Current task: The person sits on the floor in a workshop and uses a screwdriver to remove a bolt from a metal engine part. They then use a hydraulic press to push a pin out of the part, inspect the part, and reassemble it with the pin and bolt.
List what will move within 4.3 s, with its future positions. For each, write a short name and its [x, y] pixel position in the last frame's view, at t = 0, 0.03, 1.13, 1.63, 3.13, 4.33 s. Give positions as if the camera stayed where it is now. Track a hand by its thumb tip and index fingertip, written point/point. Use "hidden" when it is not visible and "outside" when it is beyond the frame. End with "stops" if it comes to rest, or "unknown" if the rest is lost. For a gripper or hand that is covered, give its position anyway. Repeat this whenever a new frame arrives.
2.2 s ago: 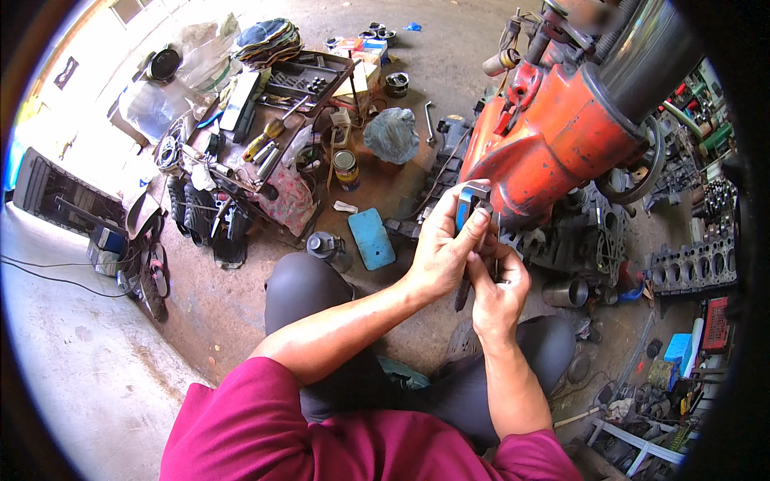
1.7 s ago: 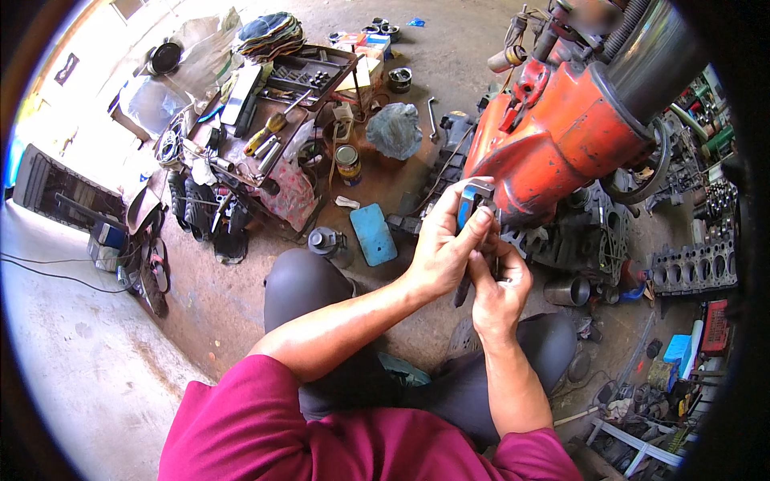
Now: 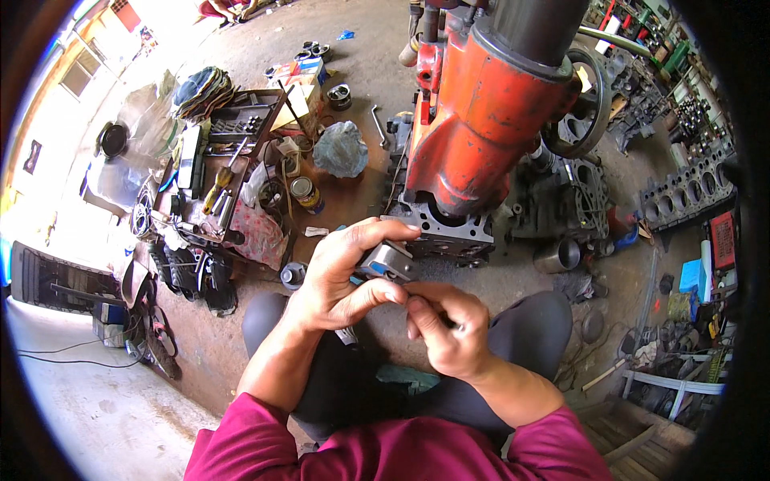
blue-framed steel micrometer: [375, 267] [375, 267] [344, 241] [346, 248] [386, 233] [382, 229]
cylindrical steel cutter pin: [395, 261] [394, 261] [305, 178] [311, 179] [406, 221] [392, 220]
small metal hex key: [415, 298] [415, 298] [395, 274] hidden [414, 273] [413, 260]
left hand: [404, 306]/[405, 228] [404, 308]/[405, 229] [267, 167]/[312, 134] [267, 165]/[321, 132] [410, 252]/[405, 186] [403, 231]/[375, 185]
right hand: [410, 303]/[406, 286] [412, 303]/[404, 288] [382, 301]/[384, 304] [402, 290]/[377, 319] [422, 283]/[412, 274] [400, 269]/[406, 250]

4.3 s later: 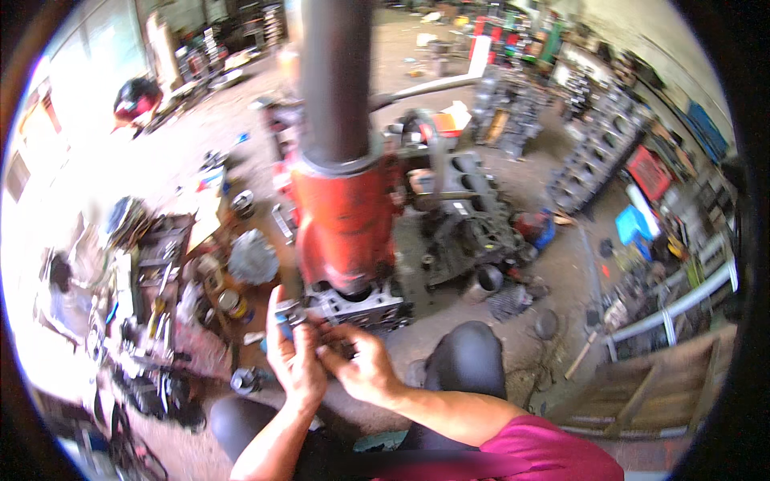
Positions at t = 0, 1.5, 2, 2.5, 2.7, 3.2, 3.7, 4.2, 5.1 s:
blue-framed steel micrometer: [289, 325] [290, 354] [294, 361] [290, 386] [278, 373] [277, 375] [266, 356] [250, 344] [267, 348]
cylindrical steel cutter pin: [295, 315] [304, 342] [308, 351] [283, 366] [274, 363] [270, 364] [224, 320] [211, 310] [225, 298]
small metal hex key: [327, 342] [344, 369] [353, 376] [332, 382] [321, 383] [322, 383] hidden hidden [293, 382]
left hand: [304, 322]/[275, 290] [320, 386]/[304, 312] [324, 395]/[309, 319] [293, 387]/[275, 326] [290, 383]/[273, 327] [284, 382]/[266, 325] [205, 322]/[221, 278] [188, 298]/[207, 268] [195, 294]/[223, 261]
right hand: [318, 352]/[319, 335] [338, 374]/[326, 371] [340, 381]/[330, 377] [316, 390]/[304, 387] [314, 388]/[310, 394] [312, 389]/[305, 393] [306, 369]/[291, 361] [289, 386]/[299, 389] [323, 371]/[312, 400]

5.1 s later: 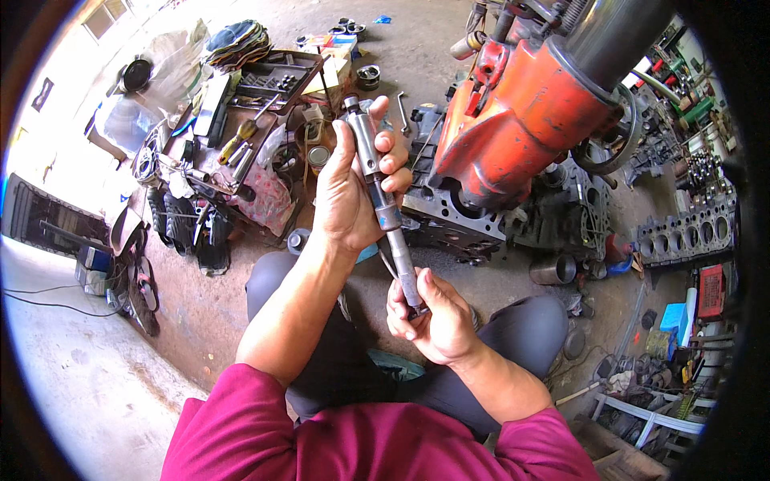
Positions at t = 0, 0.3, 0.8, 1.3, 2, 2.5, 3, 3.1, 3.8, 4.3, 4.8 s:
right hand: [431, 269]/[399, 296] [434, 271]/[399, 299] [433, 269]/[406, 294] [416, 281]/[409, 290] [413, 279]/[410, 285] [428, 271]/[401, 294] [426, 272]/[398, 293] [425, 273]/[398, 293] [433, 273]/[404, 299] [433, 273]/[399, 306] [431, 273]/[398, 307]

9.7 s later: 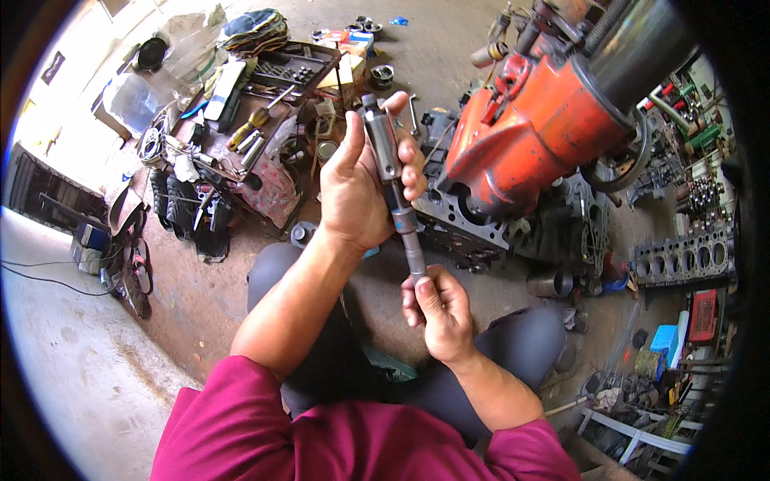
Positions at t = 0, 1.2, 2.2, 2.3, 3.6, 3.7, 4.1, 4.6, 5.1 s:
blue-framed steel micrometer: [404, 220] [285, 46] hidden hidden hidden hidden hidden hidden hidden
cylindrical steel cutter pin: [381, 142] [275, 125] [485, 240] [490, 241] [486, 226] [486, 225] [482, 224] [477, 221] [474, 218]
yellow-handled screwdriver: [254, 121] [254, 121] hidden hidden [407, 208] [406, 208] [409, 214] [406, 202] [403, 204]
left hand: [339, 113]/[403, 97] [284, 89]/[294, 101] [317, 121]/[310, 105] [302, 117]/[292, 105] [403, 220]/[395, 204] [402, 220]/[394, 204] [409, 226]/[392, 218] [404, 215]/[392, 204] [404, 214]/[391, 205]
right hand: [419, 281]/[408, 288] [285, 65]/[291, 60] [476, 250]/[483, 236] [481, 252]/[488, 239] [485, 235]/[496, 233] [485, 234]/[496, 232] [481, 232]/[491, 234] [472, 221]/[484, 221] [471, 217]/[484, 215]

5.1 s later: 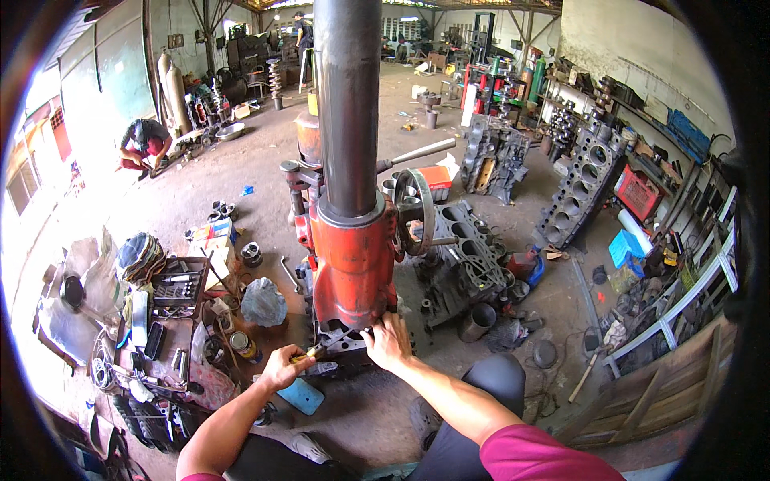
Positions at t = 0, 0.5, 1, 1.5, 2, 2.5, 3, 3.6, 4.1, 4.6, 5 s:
left hand: [313, 361]/[303, 359] [311, 358]/[301, 360] [309, 357]/[300, 360] [309, 356]/[300, 361] [309, 354]/[300, 362] [307, 352]/[300, 363] [308, 352]/[299, 363] [298, 351]/[304, 362] [301, 352]/[309, 363] [315, 361]/[296, 364] [315, 360]/[307, 373]

